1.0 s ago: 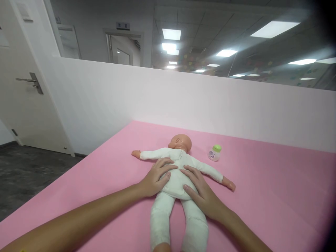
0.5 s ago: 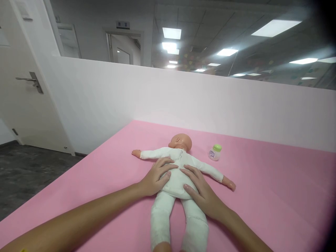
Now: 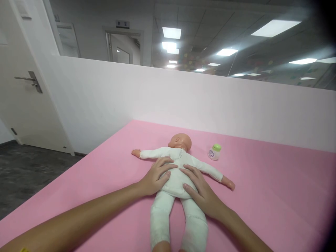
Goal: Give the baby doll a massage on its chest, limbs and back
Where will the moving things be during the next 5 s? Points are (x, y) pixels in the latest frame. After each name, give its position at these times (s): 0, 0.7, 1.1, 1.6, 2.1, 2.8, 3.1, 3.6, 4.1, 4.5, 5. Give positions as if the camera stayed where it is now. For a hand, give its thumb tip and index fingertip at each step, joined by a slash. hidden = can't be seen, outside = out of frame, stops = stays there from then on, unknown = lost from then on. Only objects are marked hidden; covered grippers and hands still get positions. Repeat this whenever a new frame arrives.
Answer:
left hand: (170, 172)/(179, 168) (170, 172)/(179, 167) (170, 172)/(179, 167) (170, 172)/(179, 168) (170, 172)/(179, 167) (170, 172)/(178, 169) (171, 172)/(175, 172) (172, 177)/(178, 161) (171, 171)/(173, 171) (170, 168)/(174, 168) (173, 174)/(179, 165)

